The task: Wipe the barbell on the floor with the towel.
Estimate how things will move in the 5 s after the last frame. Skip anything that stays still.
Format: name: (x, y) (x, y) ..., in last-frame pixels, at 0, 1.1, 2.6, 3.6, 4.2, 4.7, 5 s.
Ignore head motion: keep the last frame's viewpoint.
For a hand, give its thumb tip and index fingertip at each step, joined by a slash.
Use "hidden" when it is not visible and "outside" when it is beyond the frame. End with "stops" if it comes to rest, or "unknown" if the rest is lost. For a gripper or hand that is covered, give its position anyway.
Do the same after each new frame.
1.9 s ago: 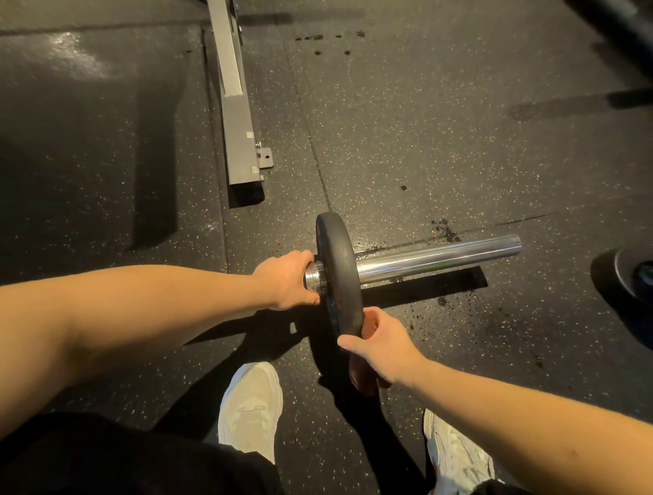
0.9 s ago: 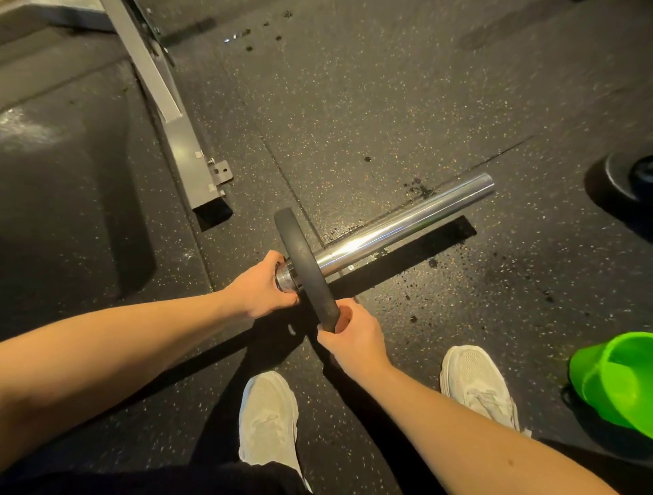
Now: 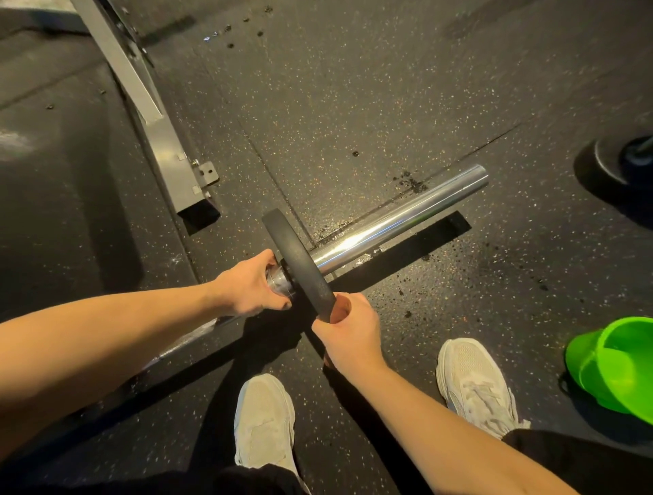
brown towel: (340, 308) (318, 351) (394, 304) (287, 231) (302, 238) (287, 266) (273, 263)
black weight plate: (299, 265) (291, 262) (366, 230) (354, 218) stops
steel barbell: (332, 257) (325, 254) (316, 259) (286, 264) (287, 264) (275, 274) (256, 281)
left hand: (290, 306)/(285, 266) (282, 305)/(280, 278) (284, 304)/(276, 272) (275, 288)/(263, 262) (266, 281)/(249, 245) (241, 300)/(237, 286) (240, 294)/(235, 283)
right hand: (316, 321)/(330, 316) (301, 327)/(313, 317) (383, 269)/(404, 247) (291, 225)/(291, 219) (307, 233)/(304, 232) (286, 273)/(280, 251) (254, 238)/(248, 233)

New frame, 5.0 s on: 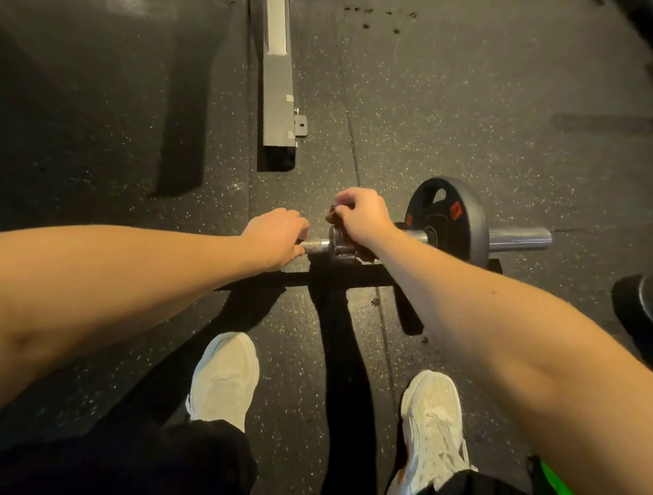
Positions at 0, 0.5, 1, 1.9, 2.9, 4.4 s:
brown towel: (345, 237) (341, 288) (333, 237) (335, 214) (323, 270) (332, 228)
steel barbell: (324, 245) (356, 243) (316, 248) (321, 243) (352, 241) (323, 246)
left hand: (306, 249)/(304, 237) (304, 248)/(302, 237) (303, 247)/(303, 234) (309, 249)/(303, 231) (319, 248)/(311, 231) (312, 251)/(310, 234)
right hand: (343, 206)/(337, 198) (345, 270)/(346, 249) (323, 214)/(321, 216) (334, 217)/(330, 207) (338, 275)/(349, 266) (337, 206)/(332, 210)

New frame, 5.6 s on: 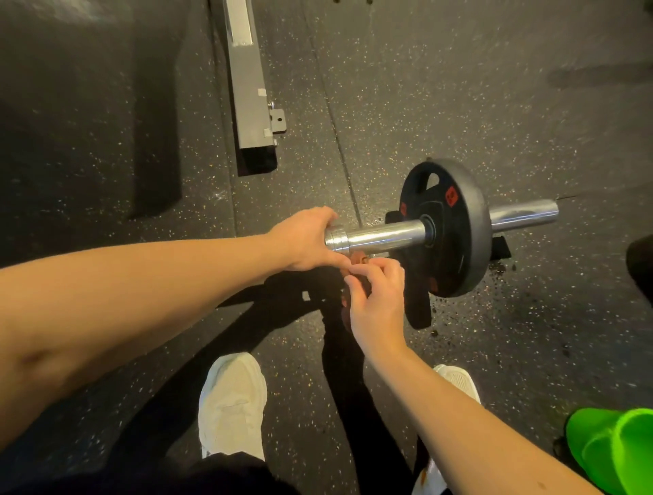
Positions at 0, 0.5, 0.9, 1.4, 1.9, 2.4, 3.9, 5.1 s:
brown towel: (354, 286) (370, 277) (371, 271) (332, 240) (338, 237) (326, 244) (391, 230) (385, 201)
steel barbell: (357, 239) (356, 240) (356, 236) (319, 247) (315, 250) (308, 249) (342, 242) (336, 242)
left hand: (353, 266)/(334, 220) (352, 267)/(336, 222) (351, 246)/(331, 240) (311, 248)/(308, 240) (301, 259)/(296, 244) stops
right hand: (349, 279)/(349, 271) (373, 266)/(376, 257) (377, 258)/(380, 249) (334, 217)/(329, 211) (335, 248)/(329, 235) (317, 216)/(320, 218) (365, 261)/(375, 224) (361, 231)/(350, 225)

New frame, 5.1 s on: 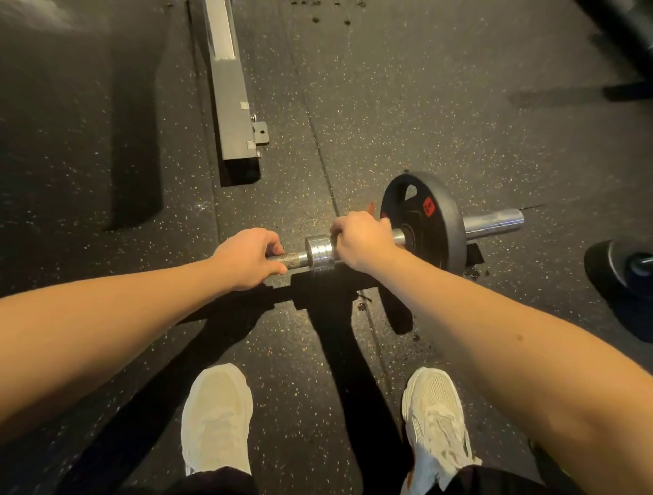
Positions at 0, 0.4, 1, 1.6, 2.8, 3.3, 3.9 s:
brown towel: (367, 212) (480, 262) (456, 324) (438, 317) (398, 334) (349, 341) (395, 337)
black weight plate: (424, 223) (426, 242) (425, 237) (425, 233) (382, 249) (348, 246) (348, 267)
steel barbell: (320, 252) (332, 252) (343, 253) (341, 252) (335, 263) (323, 265) (383, 256)
left hand: (286, 271)/(282, 257) (282, 267)/(278, 252) (278, 264)/(280, 253) (283, 270)/(292, 248) (291, 287)/(303, 262) (288, 286)/(301, 263) (292, 253)/(297, 225)
right hand: (346, 241)/(334, 235) (414, 196)/(435, 215) (428, 270)/(445, 272) (434, 270)/(441, 263) (389, 281)/(391, 265) (350, 289)/(352, 278) (374, 274)/(403, 255)

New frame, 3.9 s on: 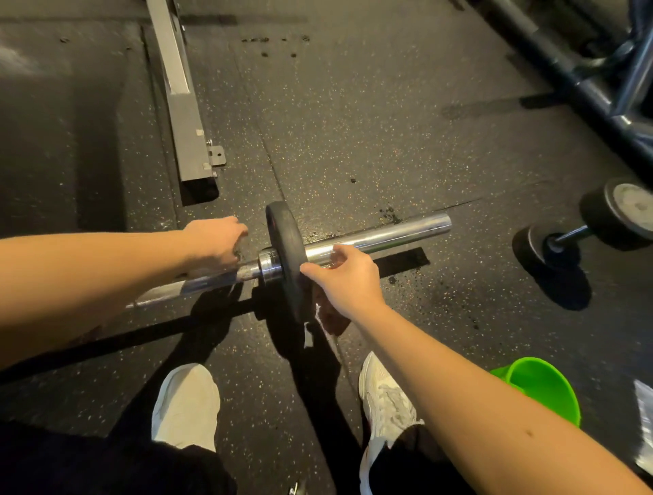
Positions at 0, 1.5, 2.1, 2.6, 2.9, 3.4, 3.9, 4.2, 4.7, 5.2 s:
brown towel: (331, 314) (438, 217) (400, 230) (421, 240) (374, 256) (392, 222) (383, 225) (317, 243) (296, 232) (204, 268)
left hand: (243, 255)/(248, 231) (296, 227)/(294, 218) (295, 227)/(295, 218) (296, 224)/(293, 215) (290, 220)/(291, 211) (291, 224)/(291, 214) (292, 229)/(291, 220) (289, 235)/(293, 220) (270, 215)/(280, 193) (192, 239)/(183, 238)
right hand: (305, 261)/(335, 246) (434, 225)/(437, 219) (415, 228)/(419, 226) (431, 235)/(431, 232) (399, 245)/(394, 244) (367, 227)/(360, 223) (357, 237)/(350, 229) (323, 243)/(312, 237) (283, 197)/(284, 199) (216, 260)/(220, 242)

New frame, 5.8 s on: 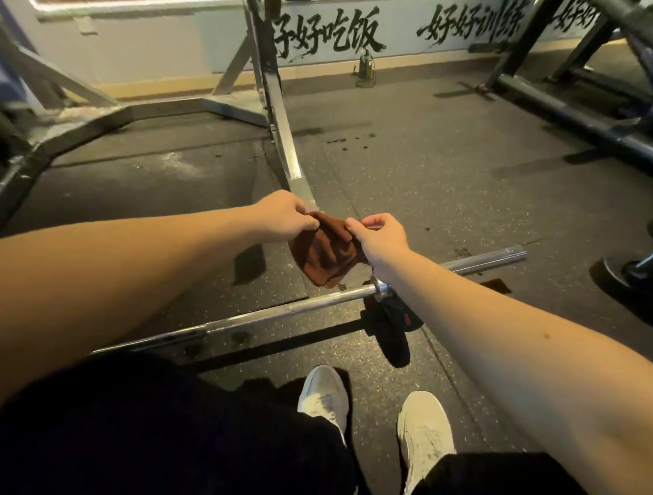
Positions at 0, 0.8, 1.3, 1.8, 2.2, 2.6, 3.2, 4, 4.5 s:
brown towel: (325, 250) (290, 320) (332, 324) (348, 291) (346, 287) (318, 296) (327, 290) (303, 327) (319, 324)
steel barbell: (337, 297) (337, 297) (330, 285) (317, 291) (311, 293) (299, 300) (301, 297) (340, 286) (299, 299)
left hand: (318, 220)/(308, 230) (282, 302)/(277, 304) (301, 305)/(298, 297) (296, 306)/(295, 301) (291, 308)/(292, 303) stops
right hand: (348, 220)/(359, 224) (298, 297)/(288, 303) (340, 307)/(342, 302) (343, 300)/(346, 289) (342, 297)/(343, 291) (317, 303)/(318, 298) (325, 294)/(328, 290) (307, 299)/(308, 297) (325, 291)/(326, 290)

